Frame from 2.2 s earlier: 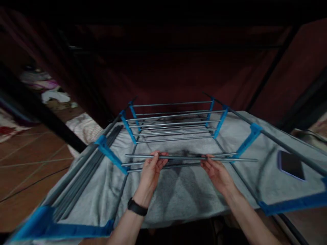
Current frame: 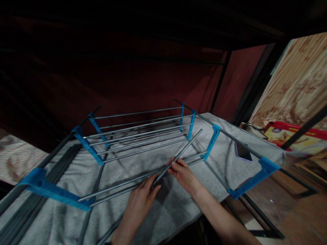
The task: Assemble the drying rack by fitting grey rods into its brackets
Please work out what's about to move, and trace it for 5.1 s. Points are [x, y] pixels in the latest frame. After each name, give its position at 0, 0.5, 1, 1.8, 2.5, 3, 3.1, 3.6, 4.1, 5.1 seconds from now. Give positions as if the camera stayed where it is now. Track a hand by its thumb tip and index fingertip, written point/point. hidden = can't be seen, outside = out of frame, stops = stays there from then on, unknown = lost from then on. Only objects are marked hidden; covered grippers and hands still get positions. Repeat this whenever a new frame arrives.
grey metal rod: [166, 171] [155, 172] [159, 160] [154, 156] [149, 152] [143, 150] [143, 142] [168, 134] [148, 149] [144, 155]
left hand: [159, 187]/[159, 176] [151, 182]/[152, 175] [141, 176]/[145, 167] [129, 170]/[134, 160] [130, 166]/[133, 160] [131, 168]/[134, 158] [131, 169]/[134, 159] [135, 169]/[140, 159] [132, 168]/[136, 156] [123, 167]/[127, 161]
right hand: [173, 163]/[172, 160] [168, 163]/[166, 162] [174, 151]/[174, 152] [176, 145]/[177, 145] [166, 149]/[164, 143] [169, 146]/[163, 141] [170, 143]/[165, 139] [165, 135]/[165, 134] [145, 148]/[145, 148] [174, 142]/[175, 141]

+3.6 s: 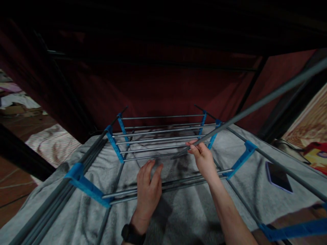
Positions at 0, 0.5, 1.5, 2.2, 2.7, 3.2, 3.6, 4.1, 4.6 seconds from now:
grey metal rod: [193, 144] [171, 157] [164, 162] [166, 162] [168, 161] stops
left hand: [156, 175]/[162, 166] [152, 174]/[158, 162] [144, 170]/[147, 164] [148, 169]/[149, 166] [143, 168]/[146, 165] [144, 169]/[146, 166] [146, 167]/[147, 164] [149, 169]/[146, 168] [149, 169]/[146, 169]
right hand: [191, 146]/[189, 143] [170, 157]/[168, 156] [195, 152]/[196, 151] [198, 152]/[200, 153] [203, 156]/[203, 153] [206, 154]/[207, 152] [207, 155]/[208, 152] [207, 151]/[209, 152] [206, 151]/[209, 152]

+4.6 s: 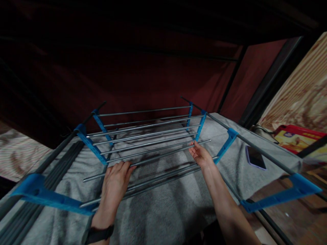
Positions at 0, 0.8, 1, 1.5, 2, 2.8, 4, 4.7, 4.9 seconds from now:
left hand: [134, 168]/[132, 168] [134, 167]/[132, 167] [135, 168]/[133, 165] [134, 169]/[133, 166] [132, 168]/[132, 164] [134, 168]/[133, 164] [138, 168]/[134, 167] [144, 169]/[141, 167] [147, 169]/[144, 168]
right hand: [194, 142]/[196, 143] [191, 144]/[192, 142] [191, 144]/[192, 142] [191, 145]/[192, 143] [193, 144]/[194, 143] [206, 144]/[202, 143] [190, 146]/[192, 144] [198, 148]/[199, 145] [200, 149]/[200, 145]

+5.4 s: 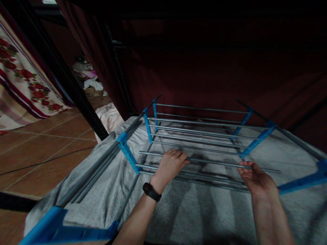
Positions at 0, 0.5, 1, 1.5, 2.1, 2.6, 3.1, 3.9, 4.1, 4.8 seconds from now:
grey metal rod: [199, 161] [200, 162] [201, 163] [199, 162] [197, 157] [191, 156] [191, 156] [194, 156] [194, 156] [191, 155]
left hand: [189, 163]/[185, 161] [189, 164]/[183, 162] [189, 164]/[183, 162] [182, 162]/[178, 159] [177, 157]/[175, 155] [178, 158]/[175, 155] [178, 158]/[175, 155] [179, 158]/[177, 153] stops
right hand: [251, 167]/[254, 164] [266, 172]/[264, 166] [266, 169]/[267, 168] [256, 166]/[260, 164] [273, 172]/[270, 164] [262, 164]/[268, 164] unknown

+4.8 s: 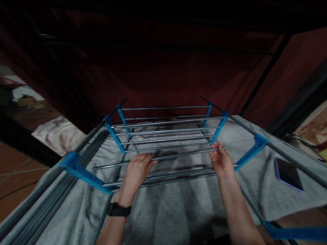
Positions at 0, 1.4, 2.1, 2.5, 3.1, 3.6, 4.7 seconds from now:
grey metal rod: [166, 157] [174, 157] [175, 156] [176, 158] [171, 157] [171, 158] [174, 157]
left hand: [155, 162]/[153, 157] [150, 164]/[151, 160] [142, 166]/[138, 165] [143, 164]/[145, 161] [141, 162]/[145, 159] [142, 161]/[145, 157] [151, 165]/[150, 161]
right hand: [218, 145]/[220, 144] [217, 150]/[217, 148] [215, 147]/[216, 146] [212, 147]/[215, 146] [209, 150]/[210, 148] [210, 150]/[211, 148] [223, 147]/[224, 147]

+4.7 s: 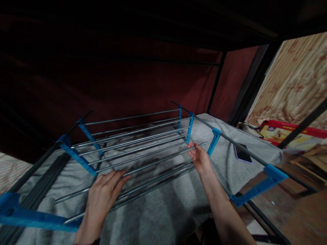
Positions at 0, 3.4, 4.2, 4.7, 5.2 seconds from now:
grey metal rod: [151, 165] [162, 166] [158, 166] [151, 167] [148, 165]
left hand: [127, 180]/[126, 175] [143, 179]/[140, 178] [141, 179]/[146, 169] [136, 178]/[137, 175] [133, 177]/[132, 171]
right hand: [194, 144]/[194, 144] [196, 151]/[196, 143] [197, 150]/[192, 144] [195, 148]/[194, 144] [194, 144]/[194, 142]

